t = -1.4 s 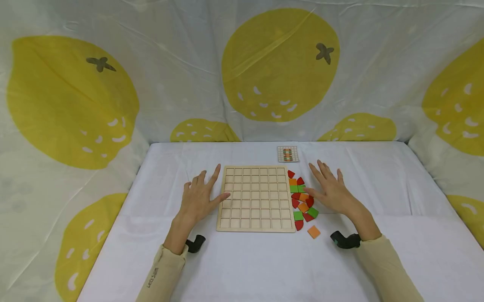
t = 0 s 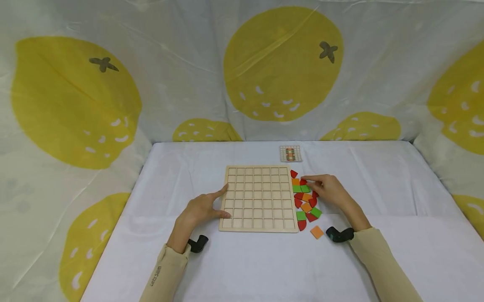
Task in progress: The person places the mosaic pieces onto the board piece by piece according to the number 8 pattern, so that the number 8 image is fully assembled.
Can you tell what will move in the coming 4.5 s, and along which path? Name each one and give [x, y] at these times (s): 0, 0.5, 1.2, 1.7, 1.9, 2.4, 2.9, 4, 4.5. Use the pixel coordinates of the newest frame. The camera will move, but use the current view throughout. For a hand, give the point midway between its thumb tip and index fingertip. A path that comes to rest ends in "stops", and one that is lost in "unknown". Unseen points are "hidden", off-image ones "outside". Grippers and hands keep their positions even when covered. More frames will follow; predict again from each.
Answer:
red quarter-circle mosaic piece: [303, 182] [310, 182] [296, 181] [274, 177] [269, 176] [267, 178] stops
right hand: [298, 182] [304, 184] [290, 184] [266, 180] [263, 179] [262, 179] [260, 180] [298, 183] [299, 187]

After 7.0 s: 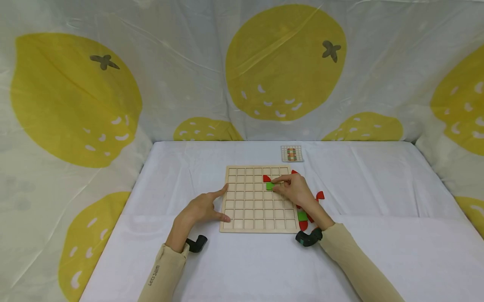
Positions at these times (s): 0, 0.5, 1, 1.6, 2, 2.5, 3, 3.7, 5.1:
red quarter-circle mosaic piece: [300, 196] [300, 196] [300, 196] [300, 196] [300, 196] [300, 196] [300, 196] [300, 195] [310, 187]
right hand: [264, 186] [261, 186] [261, 186] [289, 185] [296, 187] [296, 186] [295, 187] [296, 198] [303, 189]

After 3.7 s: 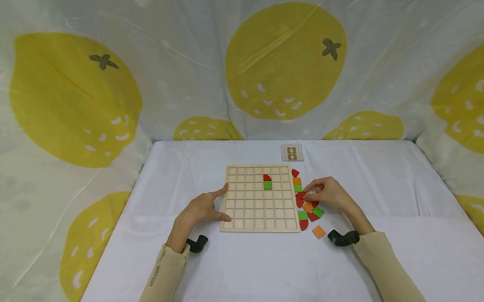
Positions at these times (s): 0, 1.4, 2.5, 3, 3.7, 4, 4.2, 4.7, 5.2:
red quarter-circle mosaic piece: [300, 195] [311, 186] [312, 188] [307, 187] [271, 193] stops
right hand: [297, 198] [303, 188] [305, 190] [300, 190] [264, 195] [263, 194] [262, 194] [259, 194] [282, 184]

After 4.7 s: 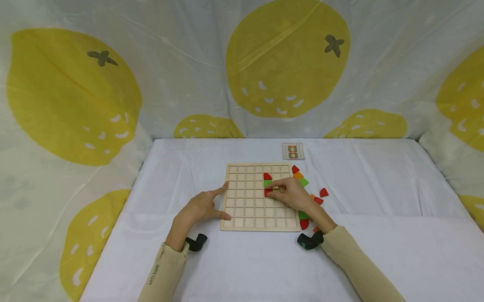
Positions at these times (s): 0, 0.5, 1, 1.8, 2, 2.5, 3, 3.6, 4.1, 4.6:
orange square mosaic piece: [299, 175] [299, 175] [298, 177] [301, 179] [301, 178] [298, 177] [276, 184] [262, 192] [260, 193] [259, 193]
right hand: [259, 193] [283, 183] [293, 178] [297, 181] [296, 180] [293, 179] [271, 185] [257, 193] [254, 192] [253, 193]

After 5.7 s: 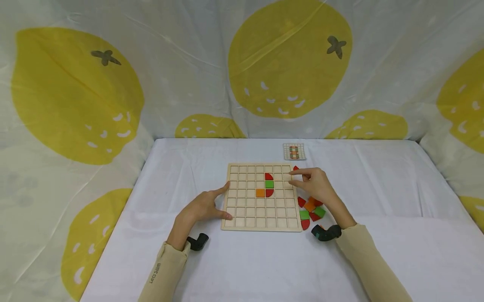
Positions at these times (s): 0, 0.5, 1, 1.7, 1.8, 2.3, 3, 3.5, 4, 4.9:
orange square mosaic piece: [312, 200] [312, 200] [312, 200] [312, 200] [312, 200] [313, 198] [313, 195] [311, 193] [311, 193] [274, 180]
right hand: [282, 179] [291, 175] [294, 174] [302, 183] [304, 187] [306, 197] [306, 197] [307, 195] [307, 194] [269, 182]

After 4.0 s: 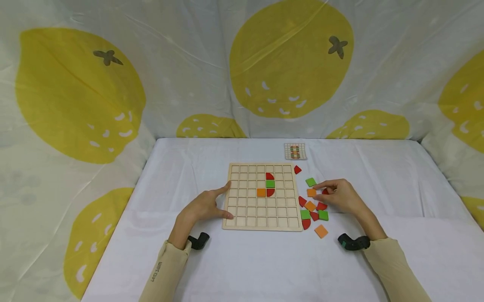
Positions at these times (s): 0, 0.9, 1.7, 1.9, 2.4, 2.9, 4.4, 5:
orange square mosaic piece: [312, 193] [275, 180] [264, 177] stops
right hand: [308, 195] [270, 182] [256, 176] [255, 176] [253, 176] [273, 175] [291, 170] [290, 172]

